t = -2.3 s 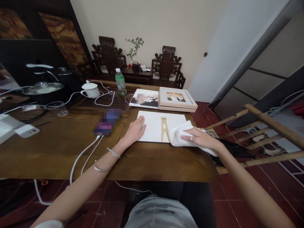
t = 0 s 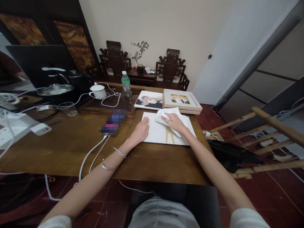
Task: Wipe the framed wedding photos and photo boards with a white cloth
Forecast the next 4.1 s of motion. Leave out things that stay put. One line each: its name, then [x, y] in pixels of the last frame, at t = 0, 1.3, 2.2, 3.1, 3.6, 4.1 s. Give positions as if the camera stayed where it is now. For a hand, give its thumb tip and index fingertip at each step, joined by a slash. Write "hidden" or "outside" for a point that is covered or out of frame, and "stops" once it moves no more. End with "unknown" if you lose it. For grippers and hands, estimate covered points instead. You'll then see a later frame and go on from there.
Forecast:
white cloth: [166, 118] [155, 124] [154, 114] [190, 138] [183, 117] [189, 138]
left hand: [149, 126]/[150, 120] [140, 115]/[145, 112] [148, 126]/[153, 120] stops
right hand: [162, 117]/[165, 122] [146, 134]/[150, 139] [145, 110]/[147, 112] [191, 145]/[196, 150] [181, 113]/[181, 116] [189, 139]/[197, 145]

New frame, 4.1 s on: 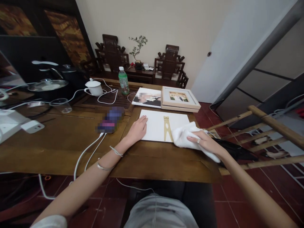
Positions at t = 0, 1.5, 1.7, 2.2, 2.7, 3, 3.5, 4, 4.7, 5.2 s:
white cloth: [187, 136] [166, 116] [165, 117] [165, 129] [161, 122] [163, 135] [161, 115] [158, 131] [153, 113] [191, 117]
left hand: [146, 124]/[149, 119] [146, 124]/[149, 119] [146, 124]/[149, 119] [146, 124]/[149, 118] [146, 124]/[148, 118] [146, 124]/[149, 118] [144, 116]/[147, 113] [147, 119]/[148, 114] [148, 125]/[150, 117] [147, 125]/[149, 119]
right hand: [187, 137]/[194, 143] [162, 114]/[163, 119] [159, 117]/[160, 123] [162, 129]/[169, 135] [156, 126]/[159, 132] [162, 141]/[169, 146] [151, 116]/[152, 121] [159, 137]/[164, 141] [149, 116]/[145, 108] [200, 131]/[184, 124]

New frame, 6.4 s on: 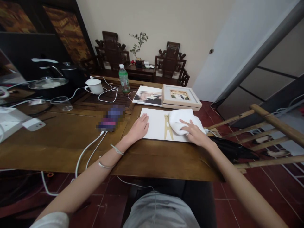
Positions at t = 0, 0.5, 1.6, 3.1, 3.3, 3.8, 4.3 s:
white cloth: [183, 122] [184, 122] [182, 120] [167, 131] [165, 132] [160, 116] [163, 126]
left hand: [148, 123]/[150, 117] [148, 123]/[151, 117] [149, 123]/[150, 117] [148, 123]/[150, 117] [148, 123]/[149, 117] [144, 113]/[148, 110] [148, 120]/[149, 115]
right hand: [190, 135]/[179, 132] [191, 133]/[182, 131] [188, 128]/[178, 124] [172, 147]/[158, 146] [172, 147]/[158, 147] [155, 128]/[146, 125] [168, 134]/[158, 137]

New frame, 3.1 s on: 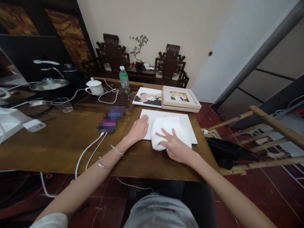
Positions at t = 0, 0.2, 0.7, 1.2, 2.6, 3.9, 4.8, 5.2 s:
white cloth: [167, 132] [165, 133] [159, 117] [162, 127] [186, 135] [184, 125] [187, 136] [178, 117]
left hand: [148, 124]/[150, 118] [147, 124]/[149, 118] [144, 114]/[148, 112] [148, 121]/[149, 117] [148, 125]/[150, 120] stops
right hand: [171, 148]/[158, 148] [172, 148]/[158, 148] [154, 129]/[146, 126] [168, 135]/[158, 138] [197, 146]/[188, 147] [193, 132]/[191, 134] [199, 146]/[192, 147] [181, 119]/[174, 118]

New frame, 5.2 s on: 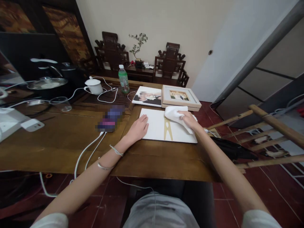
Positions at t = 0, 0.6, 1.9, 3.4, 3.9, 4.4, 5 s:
white cloth: [178, 116] [171, 137] [166, 115] [161, 126] [151, 110] [180, 113] [186, 131]
right hand: [181, 119]/[174, 117] [180, 152]/[167, 154] [165, 124]/[156, 119] [170, 136]/[159, 139] [148, 111]/[142, 112] [182, 112]/[178, 112] [192, 144]/[187, 145]

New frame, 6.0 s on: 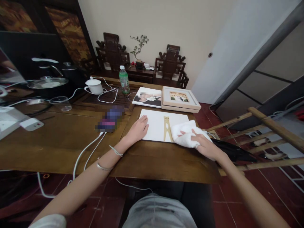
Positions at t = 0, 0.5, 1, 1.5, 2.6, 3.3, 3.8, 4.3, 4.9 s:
white cloth: [187, 134] [181, 114] [188, 141] [179, 117] [167, 115] [165, 127] [161, 123] [162, 126] [155, 130]
left hand: [148, 125]/[150, 120] [148, 124]/[150, 120] [148, 124]/[150, 120] [148, 125]/[150, 120] [148, 125]/[150, 119] [148, 124]/[150, 118] [147, 123]/[149, 117] [147, 124]/[149, 117] [140, 112]/[144, 108]
right hand: [197, 147]/[183, 141] [183, 117]/[179, 116] [198, 155]/[185, 153] [177, 118]/[171, 117] [164, 119]/[158, 117] [166, 137]/[156, 136] [159, 136]/[151, 132] [165, 133]/[157, 134] [157, 142]/[150, 145]

